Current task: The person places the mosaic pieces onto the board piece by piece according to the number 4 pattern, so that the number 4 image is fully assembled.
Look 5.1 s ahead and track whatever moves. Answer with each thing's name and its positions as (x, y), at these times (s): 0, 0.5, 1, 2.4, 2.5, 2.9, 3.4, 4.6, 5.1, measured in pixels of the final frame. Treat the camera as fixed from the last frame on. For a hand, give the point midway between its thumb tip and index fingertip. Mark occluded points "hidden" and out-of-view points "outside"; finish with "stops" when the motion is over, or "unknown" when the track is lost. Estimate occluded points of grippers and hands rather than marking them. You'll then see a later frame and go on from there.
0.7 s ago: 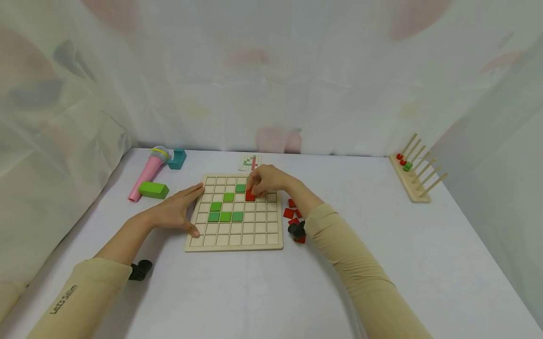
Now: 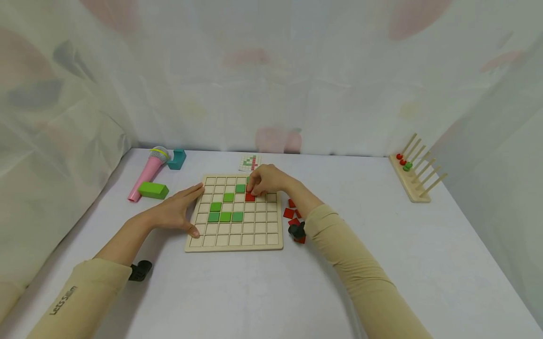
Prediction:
red square mosaic tile: (292, 203) (292, 203) (292, 203) (294, 203) (294, 202) (295, 199) (296, 198) (264, 193) (251, 200)
right hand: (245, 193) (256, 188) (276, 191) (289, 203) (289, 202) (290, 199) (288, 196) (254, 190) (243, 196)

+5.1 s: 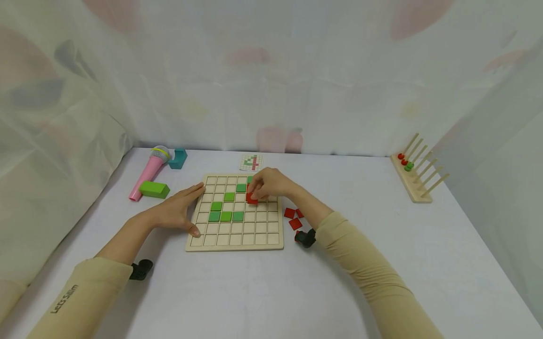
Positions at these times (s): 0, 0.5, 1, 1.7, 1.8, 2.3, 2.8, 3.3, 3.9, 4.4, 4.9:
right hand: (244, 196) (243, 201) (243, 203) (244, 203) (246, 201) (266, 196) (283, 205) (283, 211) (284, 214) (286, 209) (282, 202)

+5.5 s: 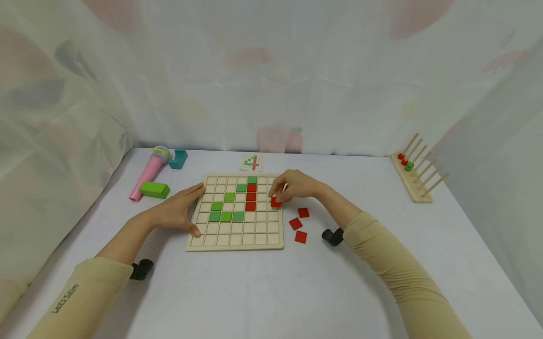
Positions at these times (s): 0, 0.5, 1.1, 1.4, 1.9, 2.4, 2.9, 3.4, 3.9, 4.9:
red square mosaic tile: (276, 202) (263, 206) (252, 212) stops
right hand: (269, 198) (255, 202) (245, 208) (243, 211) (243, 213) (245, 211) (262, 204) (283, 205) (298, 210) (297, 215)

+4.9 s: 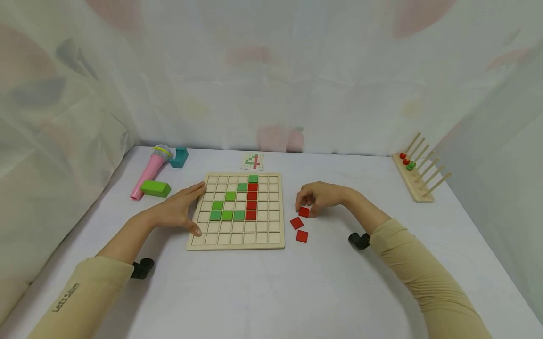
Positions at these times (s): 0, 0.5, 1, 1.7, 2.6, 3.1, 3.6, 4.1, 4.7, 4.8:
red square mosaic tile: (304, 212) (305, 209) (302, 208) (284, 206) (259, 217) (251, 223) stops
right hand: (298, 215) (300, 211) (293, 207) (278, 204) (251, 212) (244, 220) (243, 224) (243, 224) (262, 210) (267, 209)

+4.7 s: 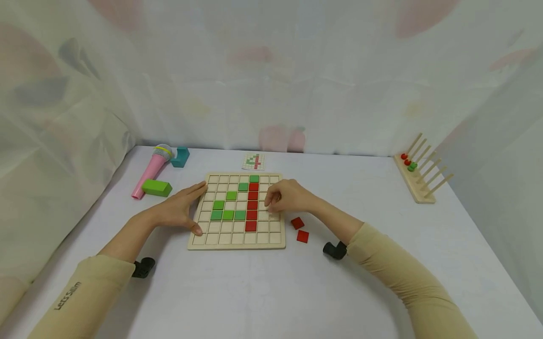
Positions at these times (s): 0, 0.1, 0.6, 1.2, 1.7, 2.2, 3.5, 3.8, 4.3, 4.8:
red square mosaic tile: (297, 223) (297, 223) (297, 223) (297, 223) (298, 224) (299, 219) (274, 219) (262, 224) (252, 232) (250, 237)
right hand: (263, 210) (268, 209) (288, 214) (293, 224) (293, 226) (294, 221) (267, 216) (254, 219) (246, 226) (243, 233)

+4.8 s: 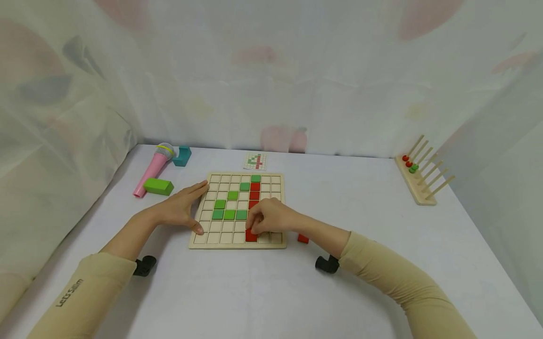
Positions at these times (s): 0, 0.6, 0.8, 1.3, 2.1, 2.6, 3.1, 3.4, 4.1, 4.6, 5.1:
red square mosaic tile: (303, 239) (303, 239) (303, 239) (303, 239) (303, 239) (303, 239) (303, 239) (303, 239) (304, 232) (295, 223) (277, 210)
right hand: (244, 232) (246, 234) (246, 235) (256, 222) (291, 222) (296, 231) (297, 237) (296, 238) (299, 231) (286, 223) (269, 209)

